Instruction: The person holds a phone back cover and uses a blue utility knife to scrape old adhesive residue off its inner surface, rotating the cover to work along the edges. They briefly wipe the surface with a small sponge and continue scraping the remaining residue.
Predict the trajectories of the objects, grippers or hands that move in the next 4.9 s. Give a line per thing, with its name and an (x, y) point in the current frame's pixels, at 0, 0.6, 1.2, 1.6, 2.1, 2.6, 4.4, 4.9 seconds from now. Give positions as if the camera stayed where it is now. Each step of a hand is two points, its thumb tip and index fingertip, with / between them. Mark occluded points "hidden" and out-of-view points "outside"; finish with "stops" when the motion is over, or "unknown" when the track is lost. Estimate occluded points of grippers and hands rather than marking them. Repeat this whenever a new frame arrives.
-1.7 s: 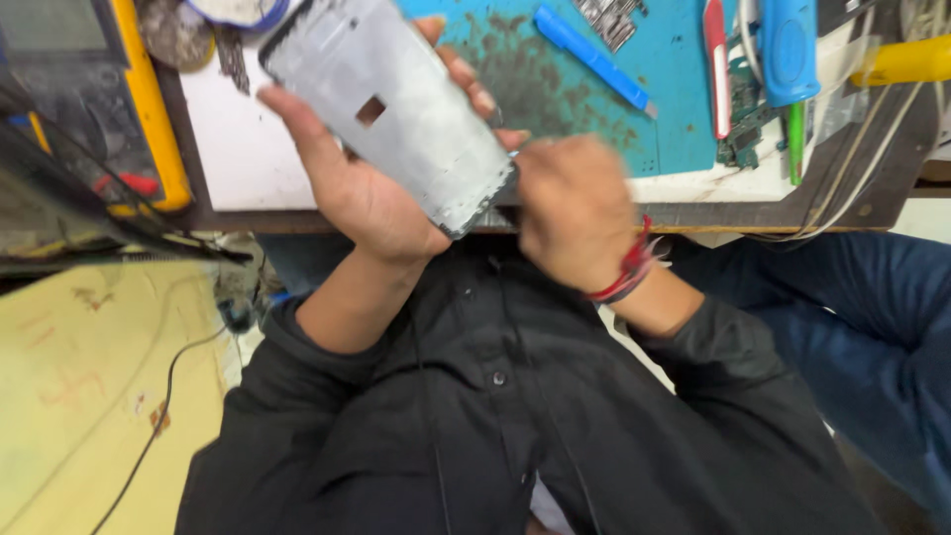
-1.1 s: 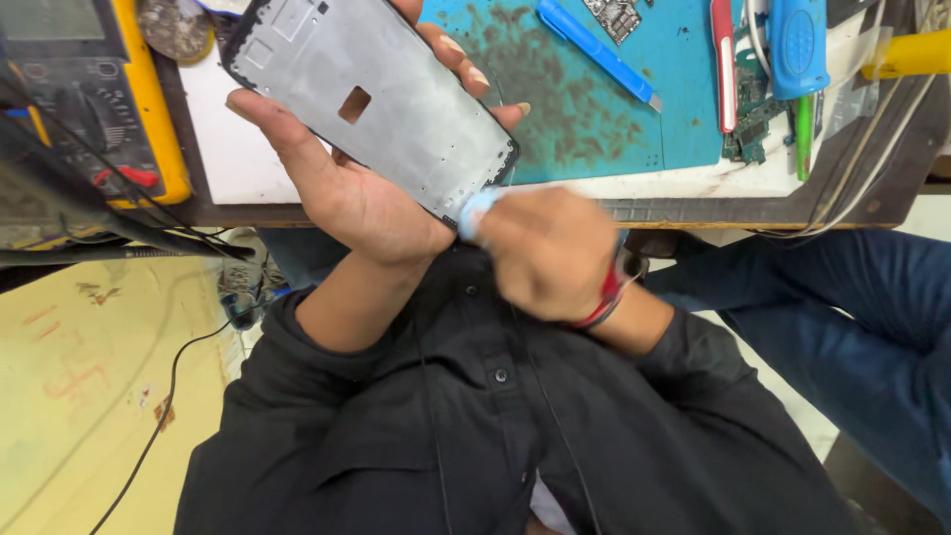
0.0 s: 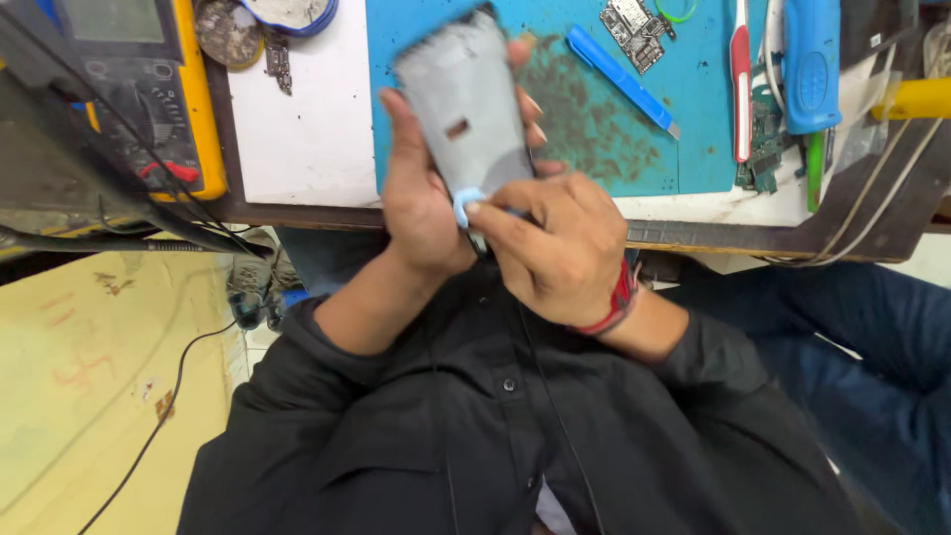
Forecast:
silver phone back cover with black rim: (467, 119) (529, 71) (496, 144) (501, 138) (472, 154) (409, 122) (354, 114) (543, 106)
small light-blue sponge wipe: (467, 205) (487, 97) (595, 55) (543, 51) (518, 133) (534, 167) hidden hidden
left hand: (373, 96)/(509, 69) (445, 155)/(513, 120) (412, 121)/(543, 94) (489, 147)/(515, 127) (453, 172)/(467, 132) (368, 106)/(409, 97) (342, 127)/(352, 30) (304, 172)/(433, 88)
right hand: (485, 215)/(467, 197) (498, 112)/(498, 95) (623, 3)/(639, 12) (557, 61)/(563, 58) (523, 131)/(533, 133) (542, 166)/(545, 167) (751, 22)/(774, 20) (663, 97)/(645, 89)

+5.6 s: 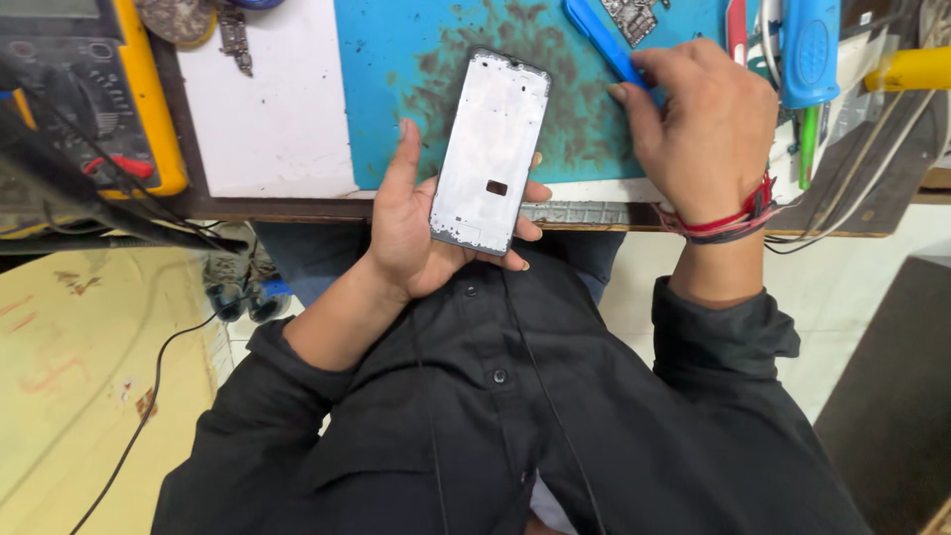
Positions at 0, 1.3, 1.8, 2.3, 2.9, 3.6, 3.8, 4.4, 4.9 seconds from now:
silver phone back cover with black rim: (490, 152) (480, 131) stops
blue utility knife: (606, 42) (559, 61) (544, 79) (550, 80) (566, 59) (565, 11) (559, 7) (550, 59) (559, 91)
left hand: (398, 122)/(532, 151) (424, 116)/(521, 131) (425, 115)/(519, 131) (427, 120)/(515, 128) (423, 116)/(514, 130) (418, 116)/(516, 133) (417, 117)/(514, 134) (417, 117)/(511, 129) (416, 121)/(506, 129)
right hand: (632, 86)/(645, 62) (497, 58)/(509, 26) (481, 80)/(492, 55) (493, 71)/(505, 48) (507, 51)/(519, 28) (502, 22)/(511, 0) (499, 19)/(505, 0) (488, 67)/(492, 42) (503, 99)/(511, 74)

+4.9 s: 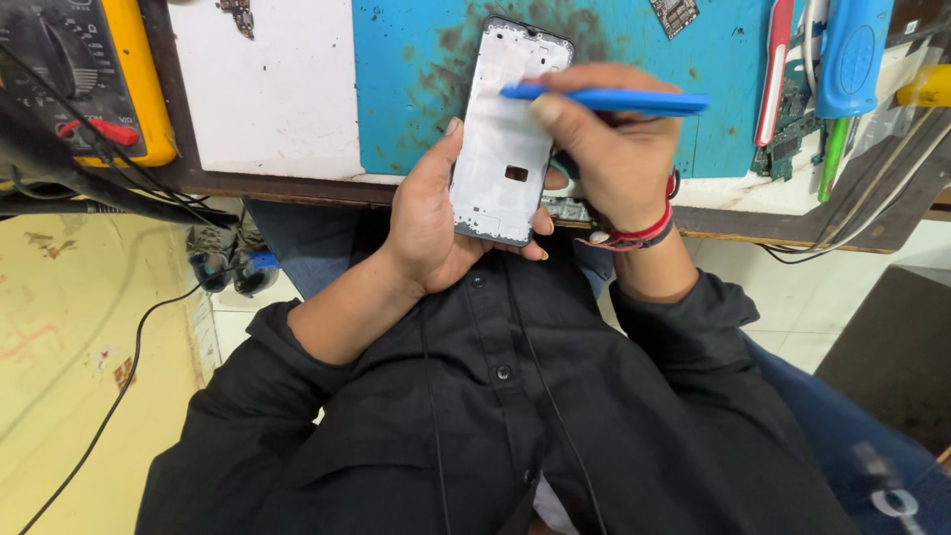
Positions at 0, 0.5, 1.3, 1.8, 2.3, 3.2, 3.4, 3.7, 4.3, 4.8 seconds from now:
blue utility knife: (602, 100) (600, 49) (591, 53) (587, 58) (573, 115) (551, 240) (585, 124) (566, 81) (573, 128) (551, 206)
left hand: (448, 121)/(541, 134) (447, 120)/(543, 137) (446, 119)/(541, 134) (446, 119)/(540, 134) (444, 121)/(531, 135) (443, 122)/(529, 128) (439, 120)/(527, 126) (436, 117)/(527, 122) (439, 112)/(529, 134) (434, 118)/(513, 117)
right hand: (542, 104)/(554, 79) (557, 26)/(554, 20) (545, 30)/(547, 20) (539, 38)/(541, 26) (528, 100)/(529, 92) (500, 221)/(506, 209) (534, 114)/(543, 85) (513, 70)/(523, 47) (518, 146)/(520, 125) (504, 216)/(501, 193)

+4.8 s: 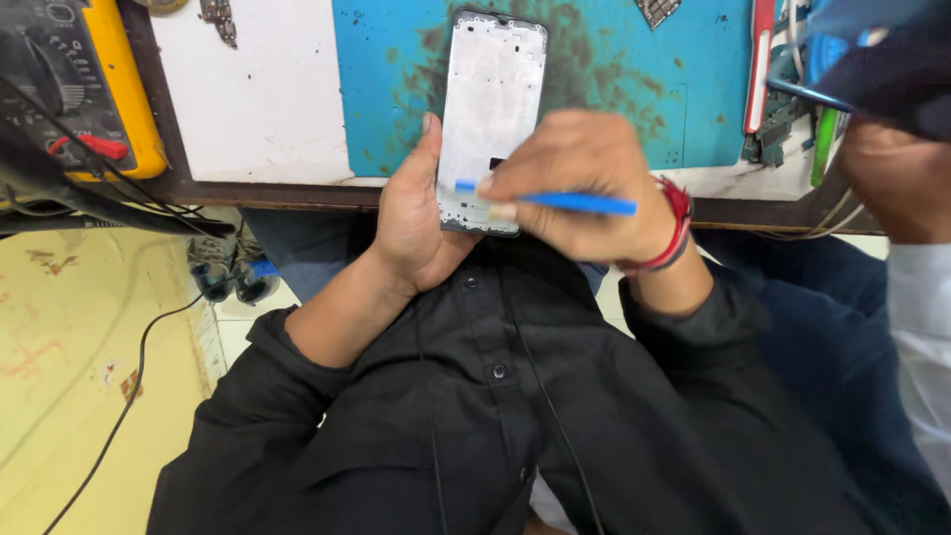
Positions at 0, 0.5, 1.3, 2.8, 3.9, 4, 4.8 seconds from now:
silver phone back cover with black rim: (490, 119) (488, 150) (357, 42) (352, 78) stops
blue utility knife: (544, 198) (570, 94) (557, 167) (524, 82) (524, 84) (525, 78) (521, 73)
left hand: (426, 117)/(504, 112) (426, 140)/(515, 145) (330, 115)/(416, 33) (401, 143)/(371, 36) stops
right hand: (498, 210)/(493, 186) (512, 104)/(509, 78) (512, 159)/(516, 126) (479, 69)/(487, 48) stops

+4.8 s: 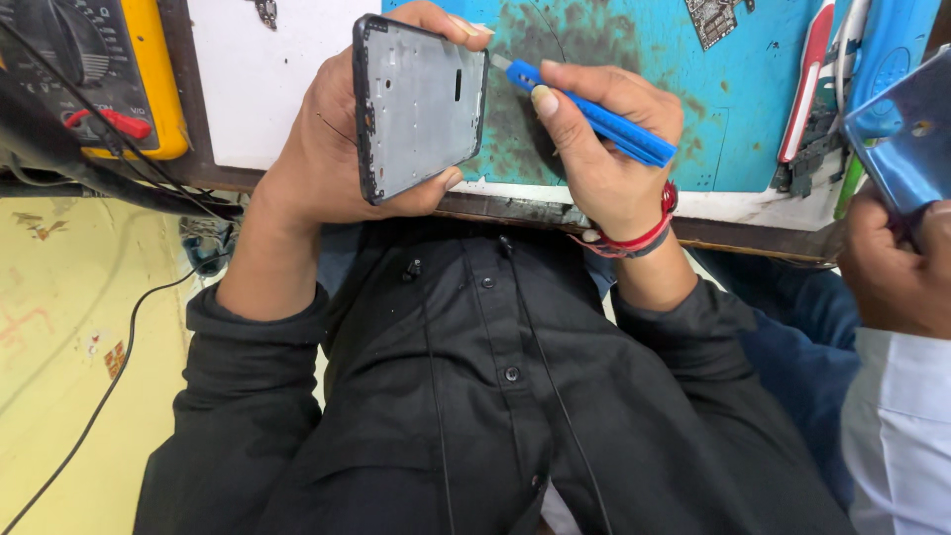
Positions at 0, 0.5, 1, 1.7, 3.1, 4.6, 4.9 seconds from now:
silver phone back cover with black rim: (423, 107) (412, 119) (405, 133) (433, 296) (506, 104) (509, 91) (518, 71)
blue utility knife: (587, 113) (591, 141) (623, 157) (599, 198) (728, 213) (584, 199) (696, 149)
left hand: (457, 180)/(454, 74) (466, 180)/(452, 57) (463, 188)/(441, 66) (494, 346)/(488, 226) (479, 138)/(361, 55) (501, 167)/(500, 102) (475, 117)/(459, 73)
right hand: (545, 98)/(551, 78) (538, 126)/(538, 117) (581, 138)/(569, 142) (550, 203)/(539, 249) (731, 194)/(700, 153) (532, 199)/(569, 150) (683, 116)/(678, 68)

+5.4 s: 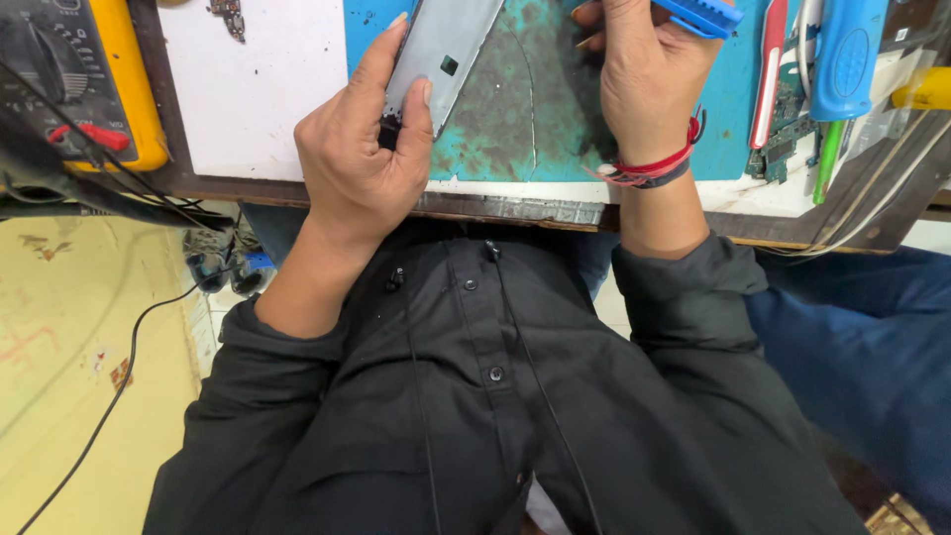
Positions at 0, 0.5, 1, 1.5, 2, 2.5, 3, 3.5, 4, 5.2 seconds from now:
silver phone back cover with black rim: (452, 37) (447, 31) (463, 36) (465, 45) (459, 47) (447, 46) (500, 78) (499, 120) (506, 134) (502, 200)
blue utility knife: (681, 7) (668, 5) (626, 27) (579, 99) (587, 106) (645, 73) (643, 98) (701, 103) (708, 110) (583, 200)
left hand: (418, 81)/(396, 17) (418, 81)/(394, 19) (434, 90)/(415, 27) (436, 100)/(419, 39) (426, 102)/(410, 51) (392, 95)/(380, 38) (422, 139)/(416, 86) (426, 170)/(419, 123) (434, 184)/(432, 144) (429, 124)/(550, 128)
right hand: outside outside outside/(582, 7) (550, 67)/(542, 67) (570, 74)/(561, 67) (609, 59)/(596, 54) (567, 86)/(553, 93) (662, 70)/(617, 93) (643, 88)/(616, 119) (550, 173)/(556, 139)

